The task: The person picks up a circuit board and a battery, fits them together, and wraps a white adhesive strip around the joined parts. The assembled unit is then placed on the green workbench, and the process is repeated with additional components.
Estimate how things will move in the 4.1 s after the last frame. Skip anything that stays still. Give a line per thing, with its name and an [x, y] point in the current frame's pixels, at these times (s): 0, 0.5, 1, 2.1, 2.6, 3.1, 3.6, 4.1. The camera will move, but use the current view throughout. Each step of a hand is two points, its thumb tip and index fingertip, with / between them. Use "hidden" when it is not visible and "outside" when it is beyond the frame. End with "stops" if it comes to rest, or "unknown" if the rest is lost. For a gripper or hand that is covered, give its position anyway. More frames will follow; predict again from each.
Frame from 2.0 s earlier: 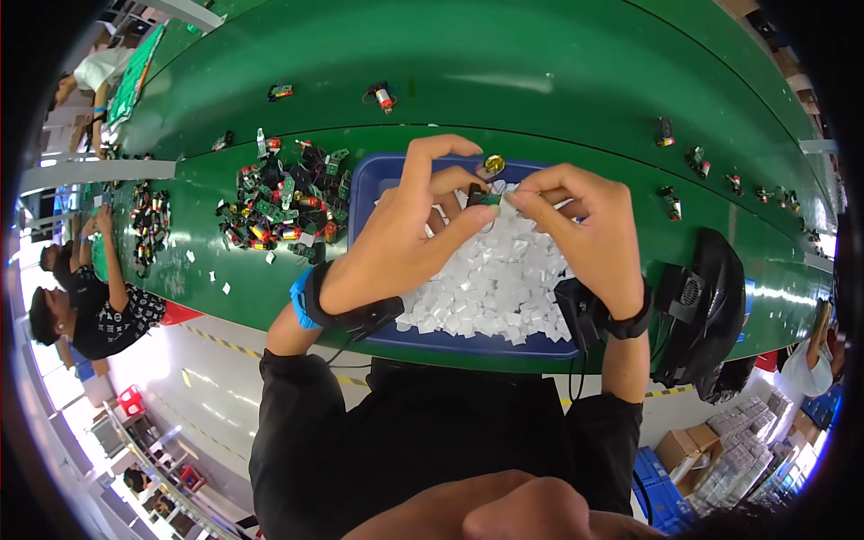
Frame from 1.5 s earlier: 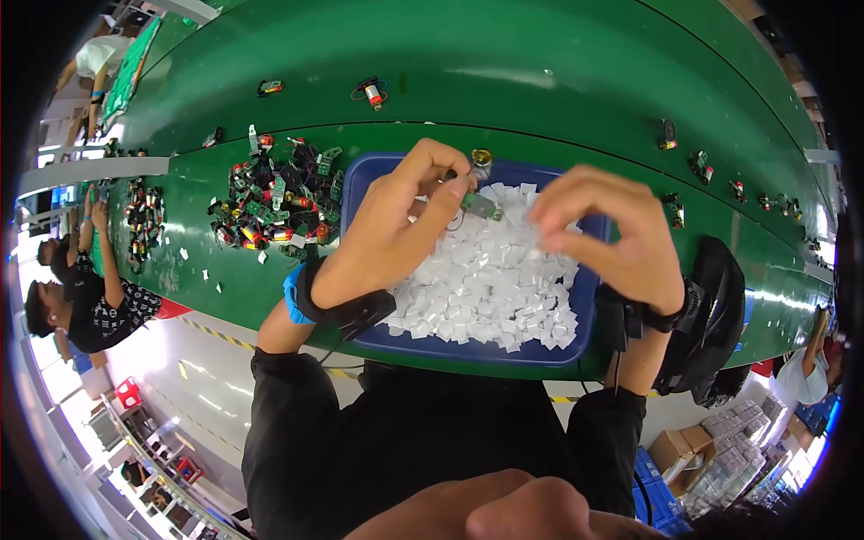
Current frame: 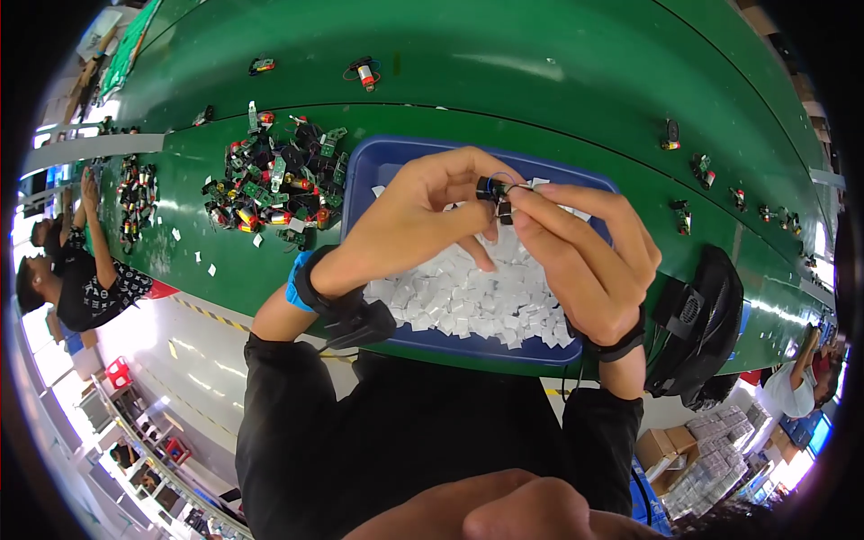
circuit board with cylindrical battery: [499, 197] [491, 195] [520, 193] [532, 166] [473, 71] [443, 72] stops
circuit board with cylindrical battery: [671, 134] [671, 134] [671, 134] [671, 134] [655, 121] [576, 207] [539, 185] [527, 185]
left hand: [491, 212]/[520, 184] [482, 207]/[508, 167] [508, 214]/[519, 166] [501, 169]/[517, 164] [472, 67]/[462, 69] [540, 198]/[539, 172] [514, 217]/[518, 165] [509, 193]/[516, 175]
right hand: [527, 228]/[532, 217] [528, 222]/[527, 212] [551, 213]/[577, 194] [522, 194]/[528, 182] [642, 109]/[663, 106] [550, 202]/[550, 133] [542, 203]/[561, 185] [572, 220]/[581, 207]

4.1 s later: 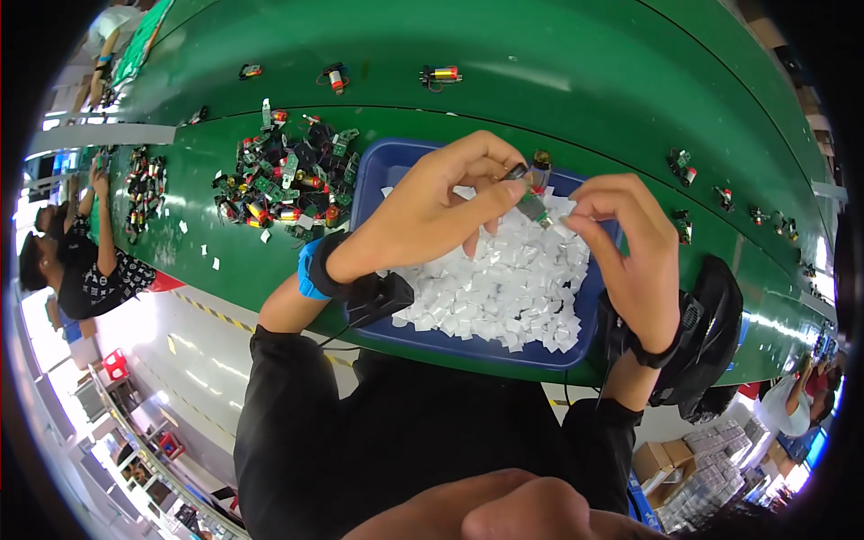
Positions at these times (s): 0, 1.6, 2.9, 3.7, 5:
circuit board with cylindrical battery: [532, 186] [537, 213] [528, 189] [568, 179] [484, 98]
left hand: [515, 195]/[522, 179] [514, 226]/[527, 181] [519, 205]/[530, 159] [546, 212]/[547, 176] [301, 175]/[288, 157]
right hand: [574, 223]/[583, 211] [555, 238]/[569, 220] [546, 228]/[567, 204] [581, 197]/[576, 191] [576, 219]/[576, 203]

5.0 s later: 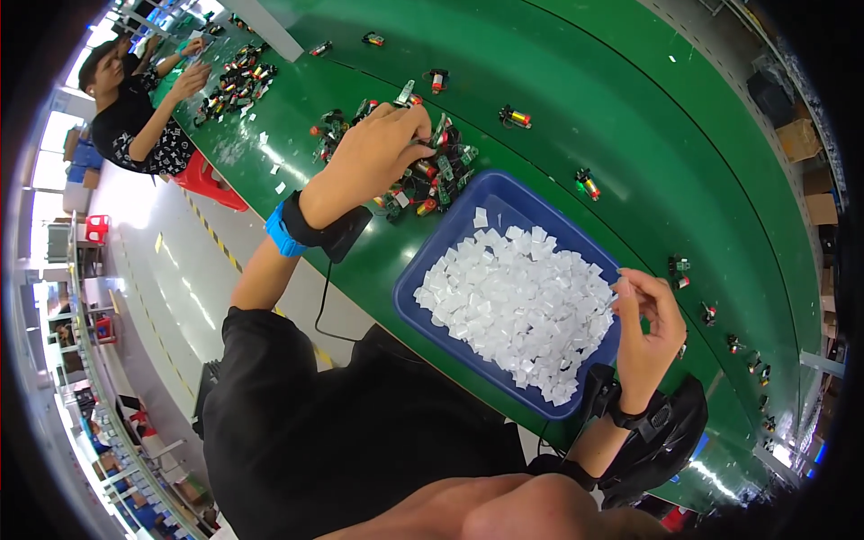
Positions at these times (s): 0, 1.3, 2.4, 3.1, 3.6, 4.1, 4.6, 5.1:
circuit board with cylindrical battery: [427, 140] [627, 251] [640, 297] [620, 294] [610, 290] [604, 296] [633, 287] [628, 276]
left hand: [432, 155]/[432, 136] [589, 259]/[598, 244] [592, 296]/[610, 281] [571, 274]/[586, 265] [574, 252]/[586, 253] [567, 262]/[586, 268] [596, 281]/[617, 266] [590, 291]/[615, 278]
right hand: [624, 286]/[627, 276] [610, 297]/[625, 283] [603, 316]/[627, 297] [606, 307]/[618, 286] [599, 306]/[615, 289] [588, 307]/[616, 298] [608, 312]/[626, 304] [617, 301]/[627, 297]

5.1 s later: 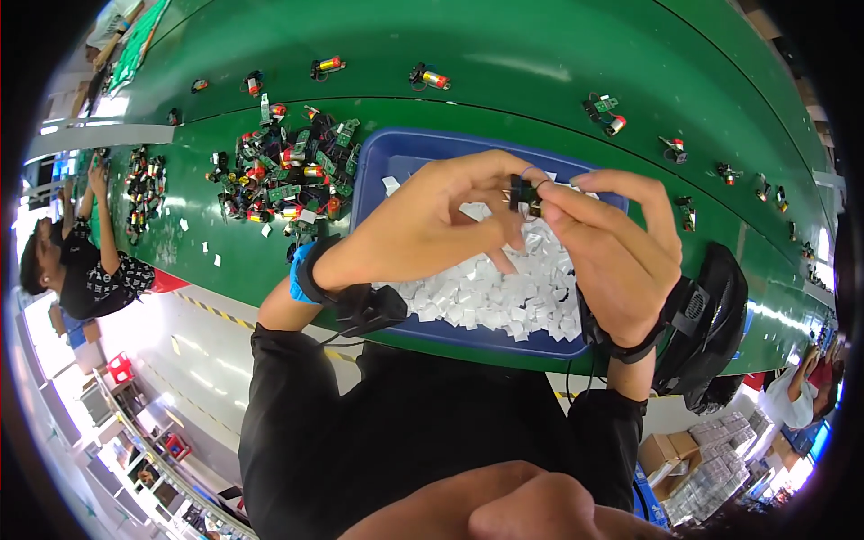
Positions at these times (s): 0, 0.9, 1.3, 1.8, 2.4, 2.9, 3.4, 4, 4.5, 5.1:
circuit board with cylindrical battery: [527, 196] [550, 198] [527, 161] [478, 48] stops
circuit board with cylindrical battery: [606, 113] [606, 113] [606, 113] [587, 102] [593, 111] [543, 177] [543, 162] [556, 194] [550, 184] [553, 193]
left hand: [514, 221]/[543, 187] [516, 206]/[539, 167] [522, 177]/[523, 139] [464, 50]/[460, 31] [539, 171]/[545, 180] [528, 220]/[544, 193] [518, 179]/[532, 163] [530, 196]/[538, 184] [527, 204]/[552, 165] [535, 225]/[551, 174]
right hand: [556, 216]/[561, 211] [556, 210]/[549, 192] [551, 185]/[535, 173] [591, 91]/[591, 78] [599, 112]/[610, 105] [586, 233]/[587, 219] [571, 199]/[581, 182] [570, 210]/[581, 179] [571, 208]/[569, 201] [587, 227]/[574, 194]

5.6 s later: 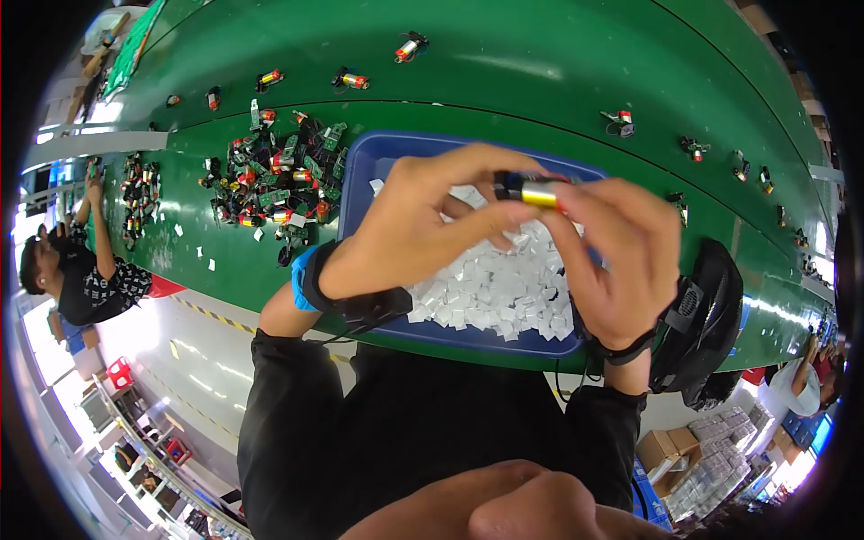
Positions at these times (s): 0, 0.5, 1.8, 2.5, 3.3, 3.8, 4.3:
circuit board with cylindrical battery: [529, 190] [532, 182] [536, 194] [524, 205] [424, 93] stops
circuit board with cylindrical battery: [620, 123] [620, 123] [620, 123] [620, 123] [541, 161] [542, 171] [539, 164]
left hand: [511, 217]/[524, 170] [512, 203]/[526, 153] [512, 214]/[535, 163] [532, 214]/[522, 212] [525, 176]/[528, 129] [502, 170]/[508, 156] [516, 184]/[527, 158]
right hand: [558, 219]/[566, 198] [536, 211]/[550, 185] [548, 207]/[547, 187] [530, 228]/[524, 186] [543, 163]/[552, 150] [540, 192]/[554, 142] [552, 188]/[565, 168]

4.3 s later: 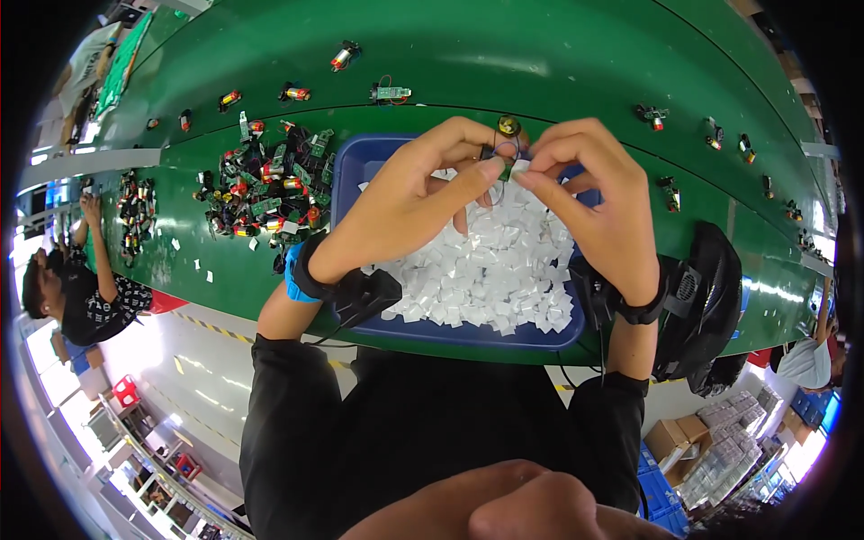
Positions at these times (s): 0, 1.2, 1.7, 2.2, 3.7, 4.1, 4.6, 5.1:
circuit board with cylindrical battery: [508, 151] [511, 181] [490, 173] [483, 178] [501, 183] [507, 199] [488, 175] [437, 51]
circuit board with cylindrical battery: [652, 116] [652, 116] [652, 116] [652, 116] [652, 116] [652, 116] [652, 116] [607, 94]
left hand: [491, 175]/[503, 149] [483, 176]/[488, 169] [474, 158]/[496, 137] [486, 206]/[497, 170] [494, 198]/[508, 150] [499, 208]/[508, 158] [483, 165]/[493, 173] [435, 35]/[442, 62]
right hand: [529, 176]/[540, 154] [515, 197]/[522, 160] [514, 198]/[521, 173] [532, 195]/[530, 182] [504, 213]/[526, 179] [508, 219]/[534, 199] [511, 200]/[532, 129] [606, 88]/[616, 81]

